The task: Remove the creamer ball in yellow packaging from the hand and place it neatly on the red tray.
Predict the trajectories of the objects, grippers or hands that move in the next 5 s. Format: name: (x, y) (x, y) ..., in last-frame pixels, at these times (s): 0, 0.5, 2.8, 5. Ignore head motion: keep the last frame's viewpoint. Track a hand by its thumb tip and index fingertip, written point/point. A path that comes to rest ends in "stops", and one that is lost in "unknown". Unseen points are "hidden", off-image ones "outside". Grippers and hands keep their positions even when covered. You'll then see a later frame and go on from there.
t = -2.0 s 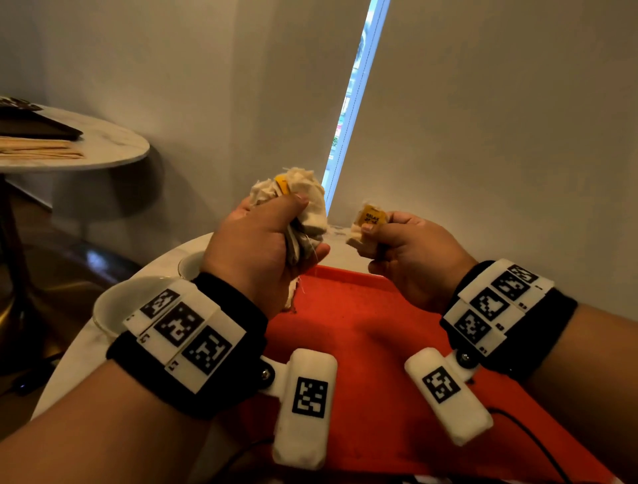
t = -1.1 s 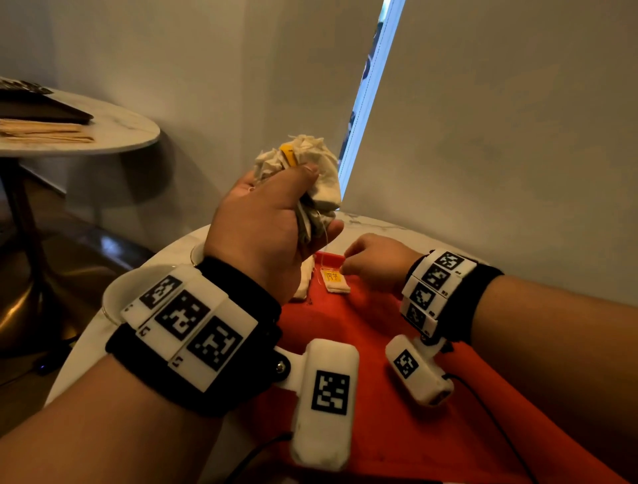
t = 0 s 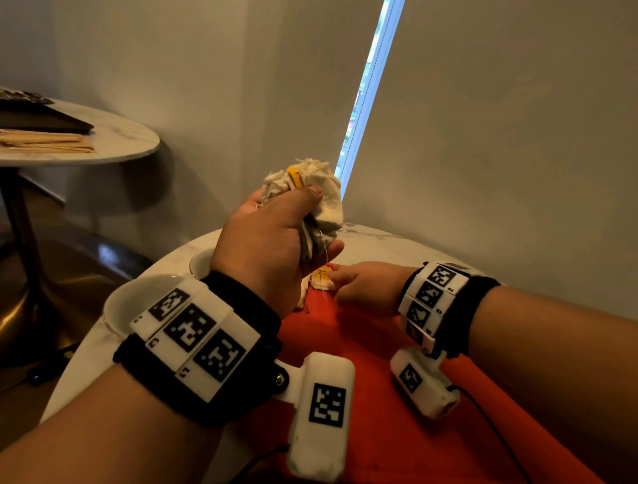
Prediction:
bunch of tea bags: (310, 200) (322, 215) (284, 182) (285, 185)
white tea bag: hidden (347, 225) (294, 294) (292, 303)
left hand: (319, 185)/(314, 181) (340, 197)/(351, 192) (291, 159)/(294, 161) (293, 155)/(294, 163)
right hand: (338, 297)/(332, 299) (336, 206)/(330, 212) (305, 291)/(304, 286) (307, 303)/(303, 299)

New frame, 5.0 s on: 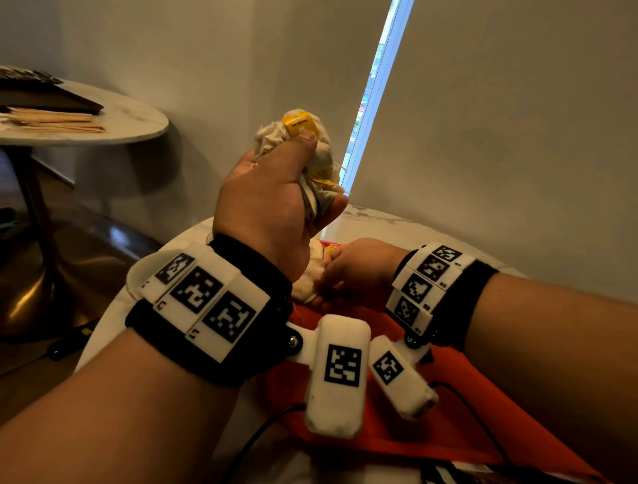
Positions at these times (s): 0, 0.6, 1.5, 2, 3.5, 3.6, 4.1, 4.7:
bunch of tea bags: (304, 160) (331, 182) (334, 204) (331, 203) (314, 177) stops
tea bag with yellow tag: (301, 128) (341, 149) (376, 166) (380, 175) (343, 260) (338, 259) (336, 257) (340, 263)
left hand: (313, 127)/(313, 136) (347, 155)/(356, 163) (346, 157)/(355, 176) (346, 168)/(355, 178) (329, 148)/(337, 145) (333, 144)/(334, 147) (330, 147)/(339, 151) (329, 156)/(345, 152)
right hand: (321, 282)/(317, 278) (363, 179)/(357, 203) (368, 195)/(368, 185) (370, 205)/(374, 192) (356, 270)/(352, 268) (354, 268)/(349, 266) (351, 260)/(350, 255) (349, 243)/(346, 245)

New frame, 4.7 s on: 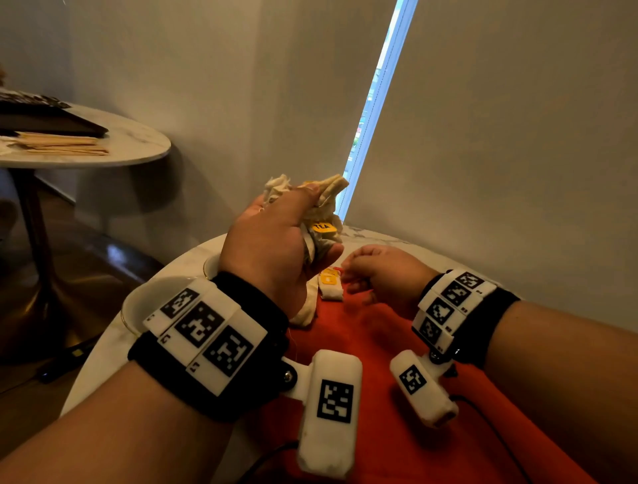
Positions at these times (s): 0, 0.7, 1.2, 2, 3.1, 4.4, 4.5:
bunch of tea bags: (312, 211) (327, 236) (328, 242) (297, 205) (301, 211) (331, 240) (331, 239)
tea bag with yellow tag: hidden (356, 216) (357, 213) (343, 283) (325, 280) (347, 295) (347, 295)
left hand: (323, 188)/(339, 185) (344, 206)/(343, 195) (348, 207)/(343, 212) (305, 167)/(298, 174) (308, 174)/(305, 186) (354, 205)/(350, 215) (361, 219)/(358, 221)
right hand: (345, 267)/(342, 269) (355, 224)/(357, 224) (360, 229)/(352, 231) (348, 290)/(349, 287) (331, 276)/(325, 282) (351, 250)/(347, 237) (354, 243)/(349, 237)

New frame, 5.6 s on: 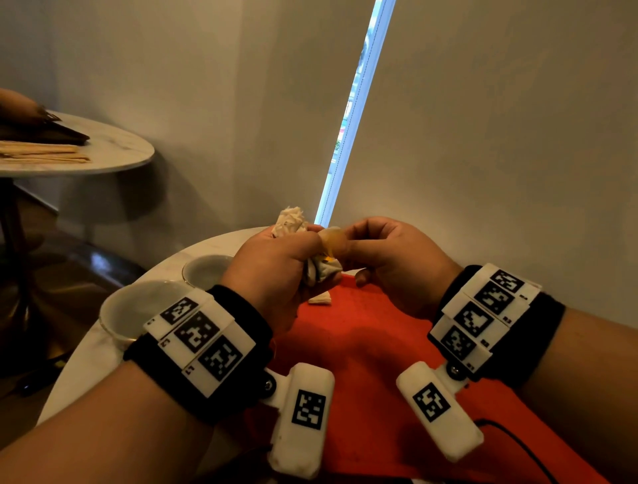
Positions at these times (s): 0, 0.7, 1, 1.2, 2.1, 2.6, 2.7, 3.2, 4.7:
bunch of tea bags: (307, 247) (281, 209) (281, 212) (282, 213) (285, 218) (286, 218) (290, 218) (292, 227) (291, 230)
tea bag with yellow tag: (333, 242) (347, 296) (317, 302) (315, 295) stops
tea bag with yellow tag: hidden (300, 216) (300, 217) (301, 219) (303, 224) (304, 222) (308, 223) (317, 227) (334, 242)
left hand: (334, 237)/(340, 235) (290, 194)/(287, 185) (289, 198)/(287, 188) (290, 199)/(287, 189) (292, 205)/(289, 193) (295, 202)/(291, 192) (299, 201)/(293, 193) (312, 197)/(321, 206) (314, 221)/(318, 221)
right hand: (335, 249)/(338, 241) (350, 291)/(344, 287) (328, 304)/(320, 295) (324, 300)/(322, 290) (311, 296)/(315, 297) (314, 290)/(309, 288) (318, 282)/(317, 284) (308, 238)/(307, 223) (345, 234)/(344, 229)

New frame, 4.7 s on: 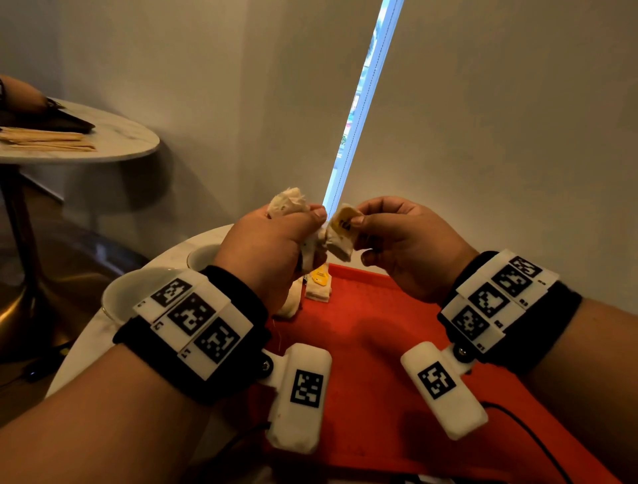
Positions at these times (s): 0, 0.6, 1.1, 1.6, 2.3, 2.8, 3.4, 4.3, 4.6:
bunch of tea bags: (298, 220) (279, 201) (282, 203) (285, 206) (300, 215) (304, 230) (316, 236) (287, 210) (270, 211)
tea bag with yellow tag: (342, 233) (321, 303) (320, 290) (315, 285) (321, 290) stops
white tea bag: hidden hidden hidden hidden (333, 226) (349, 223) (353, 236) (348, 249) (334, 302)
left hand: (322, 211)/(325, 211) (291, 184)/(290, 178) (298, 185)/(297, 182) (298, 185)/(293, 186) (321, 205)/(323, 192) (317, 214)/(323, 199) (354, 245)/(355, 230) (316, 194)/(311, 205) (273, 197)/(286, 192)
right hand: (353, 225)/(353, 220) (334, 297)/(328, 290) (325, 280)/(327, 278) (321, 285)/(317, 286) (340, 230)/(341, 223) (369, 226)/(371, 219) (363, 227)/(349, 220) (362, 241)/(359, 236) (345, 294)/(338, 288)

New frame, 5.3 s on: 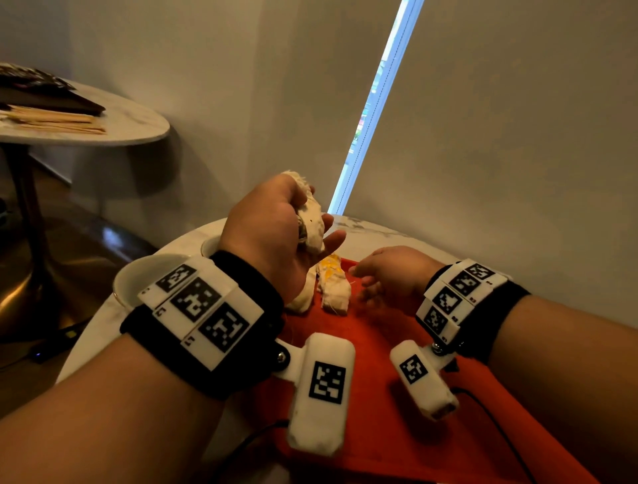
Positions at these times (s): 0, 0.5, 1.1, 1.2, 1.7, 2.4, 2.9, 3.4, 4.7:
bunch of tea bags: (308, 214) (313, 208) (340, 218) (336, 214) (332, 213) (325, 216) (309, 198) (310, 198) (346, 230)
white tea bag: hidden hidden (360, 234) (360, 235) (365, 229) (365, 238) (334, 303) (333, 298) (333, 298)
left hand: (306, 195)/(323, 189) (308, 201)/(322, 202) (344, 211)/(357, 208) (346, 211)/(353, 205) (347, 211)/(348, 205) (337, 220)/(339, 202) (318, 195)/(317, 178) (319, 194)/(319, 179) (370, 215)/(370, 228)
right hand: (352, 276)/(356, 277) (342, 286)/(333, 289) (375, 209)/(370, 217) (363, 222)/(362, 219) (365, 236)/(367, 226) (369, 242)/(367, 233) (346, 299)/(340, 296) (351, 278)/(352, 278) (357, 211)/(361, 213)

